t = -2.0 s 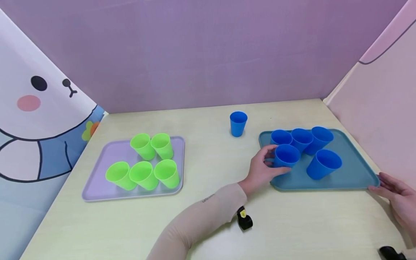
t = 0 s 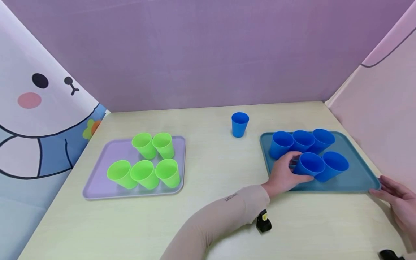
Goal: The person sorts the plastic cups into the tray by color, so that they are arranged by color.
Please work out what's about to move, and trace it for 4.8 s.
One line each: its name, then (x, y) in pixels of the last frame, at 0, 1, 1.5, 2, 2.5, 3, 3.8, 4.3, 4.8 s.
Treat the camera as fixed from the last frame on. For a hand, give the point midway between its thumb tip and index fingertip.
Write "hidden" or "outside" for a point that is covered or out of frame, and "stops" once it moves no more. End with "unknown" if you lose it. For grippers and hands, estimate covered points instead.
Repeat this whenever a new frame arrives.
left hand: (308, 165) (283, 157) (263, 145) (242, 131) (233, 123) (235, 120) (238, 119) stops

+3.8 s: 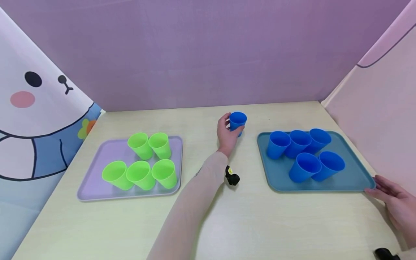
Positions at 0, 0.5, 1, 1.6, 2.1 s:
blue plastic cup: (237, 123) (238, 123) (237, 123) (240, 129) (250, 137)
left hand: (235, 119) (236, 120) (236, 121) (238, 125) (248, 134)

